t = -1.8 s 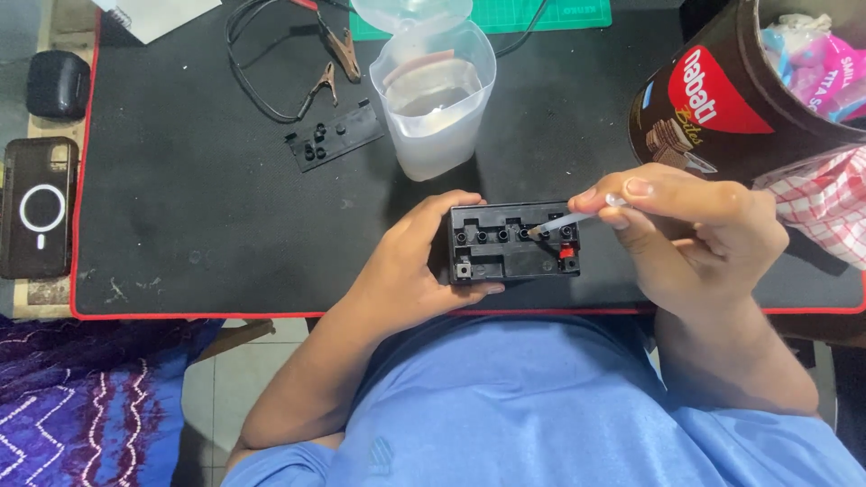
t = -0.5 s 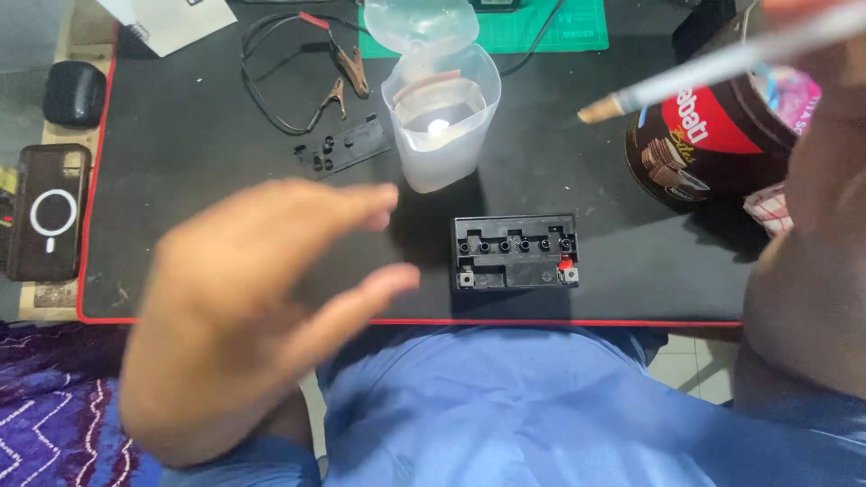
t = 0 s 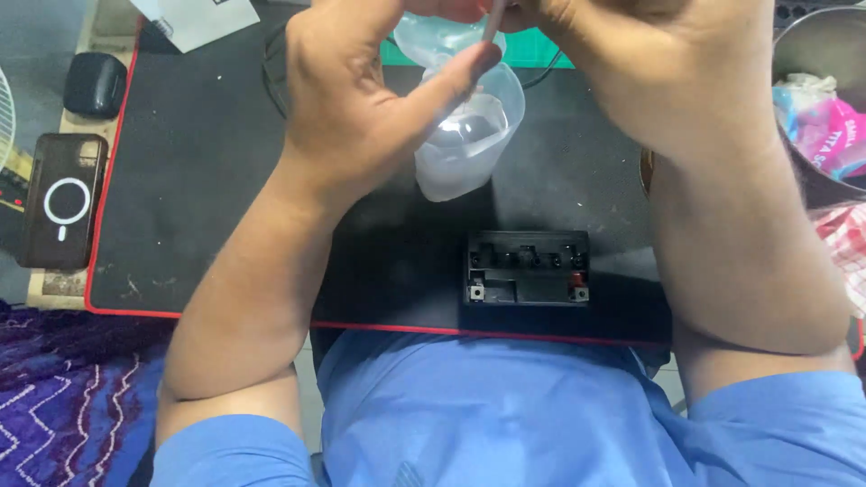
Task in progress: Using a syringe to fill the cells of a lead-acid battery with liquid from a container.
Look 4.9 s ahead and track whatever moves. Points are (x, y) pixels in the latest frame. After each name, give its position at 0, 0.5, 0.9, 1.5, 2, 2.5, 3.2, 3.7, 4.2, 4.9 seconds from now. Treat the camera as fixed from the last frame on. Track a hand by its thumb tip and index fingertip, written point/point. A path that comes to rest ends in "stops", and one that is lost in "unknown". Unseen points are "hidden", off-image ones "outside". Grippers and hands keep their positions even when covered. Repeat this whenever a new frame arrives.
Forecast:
thin clear plastic syringe: (491, 27) (464, 56) (466, 55) (475, 57) (470, 58) (470, 59) (470, 56) (469, 62) (465, 67) (470, 53)
left hand: (491, 48)/(471, 17) (481, 63)/(462, 11) (462, 60)/(455, 15) (474, 68)/(470, 48) (481, 67)/(448, 29) (474, 67)/(437, 33) (362, 100)/(344, 89) (347, 103)/(337, 110) (322, 97)/(311, 134) (313, 93)/(307, 144)

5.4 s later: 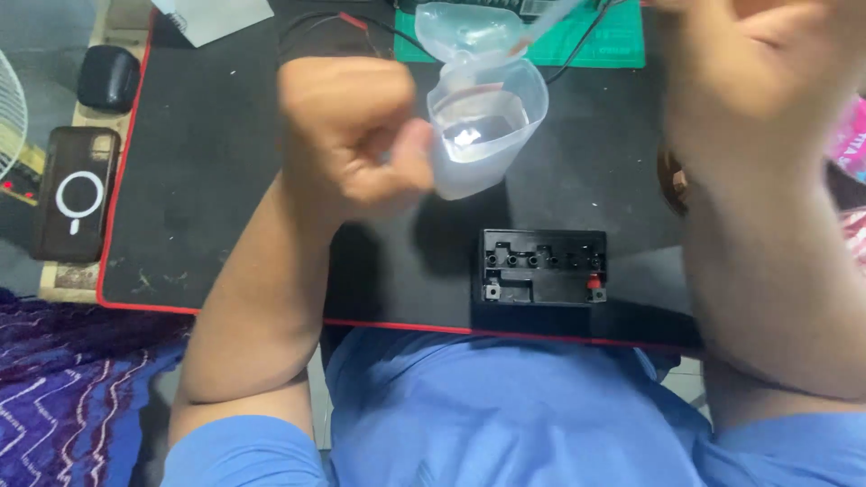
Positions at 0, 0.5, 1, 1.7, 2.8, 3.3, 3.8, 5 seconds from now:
thin clear plastic syringe: (616, 140) (718, 215) (643, 244) (633, 253) (618, 258) stops
left hand: (418, 133)/(360, 147) (459, 263)/(402, 225) (465, 311)/(454, 253) stops

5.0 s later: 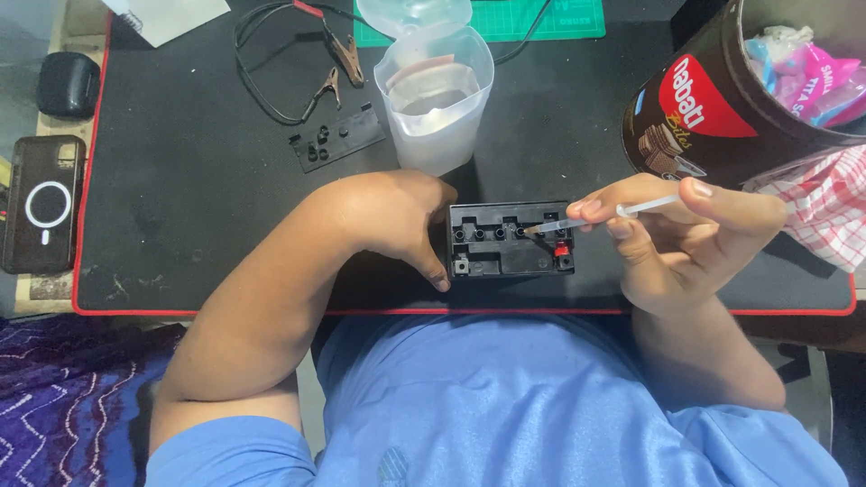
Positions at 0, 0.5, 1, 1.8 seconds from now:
thin clear plastic syringe: (576, 222) (573, 223) (573, 222) (595, 213)
right hand: (620, 213)/(695, 195) (617, 218)/(674, 208) (618, 223)/(660, 211) (641, 207)/(697, 192)

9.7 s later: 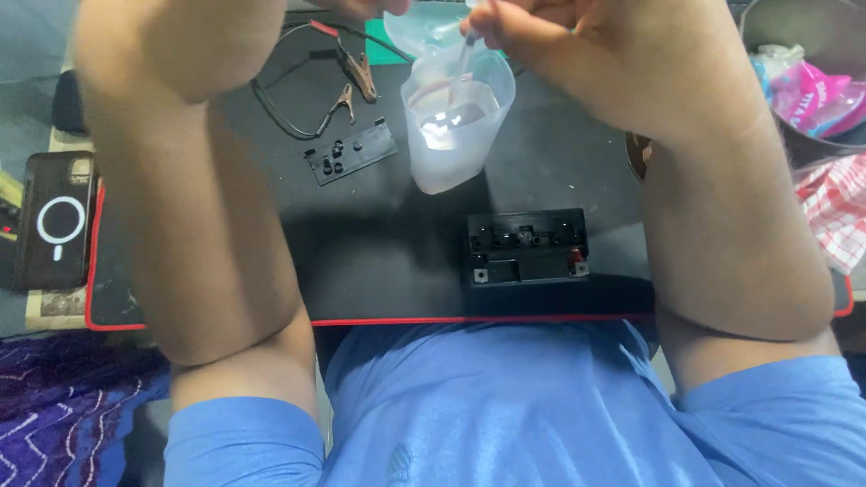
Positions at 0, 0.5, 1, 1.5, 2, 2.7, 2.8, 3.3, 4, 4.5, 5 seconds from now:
thin clear plastic syringe: (501, 34) (573, 27) (623, 208) (622, 215) (613, 220) (601, 231) (600, 231) (596, 235) stops

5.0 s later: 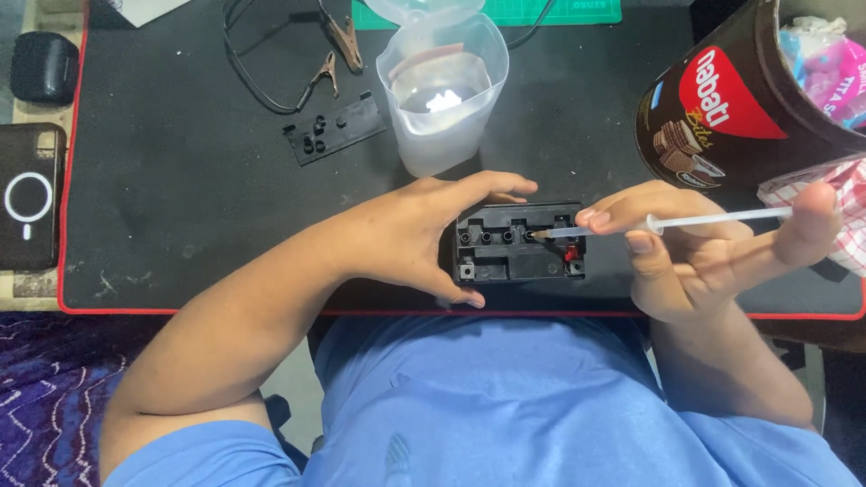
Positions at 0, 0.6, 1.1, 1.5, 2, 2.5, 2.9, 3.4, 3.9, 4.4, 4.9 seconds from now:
thin clear plastic syringe: (593, 230) (595, 232) (596, 233) (593, 236) (596, 233) (596, 233) (595, 232) (597, 233) (597, 232) (597, 230) (636, 221)
right hand: (645, 226)/(816, 212) (647, 235)/(813, 210) (660, 213)/(767, 226) (654, 200)/(656, 234) (645, 237)/(757, 224) (643, 233)/(725, 217) (643, 232)/(705, 211) (645, 236)/(679, 209) (646, 232)/(671, 203) (644, 226)/(657, 200) (690, 233)/(731, 207)

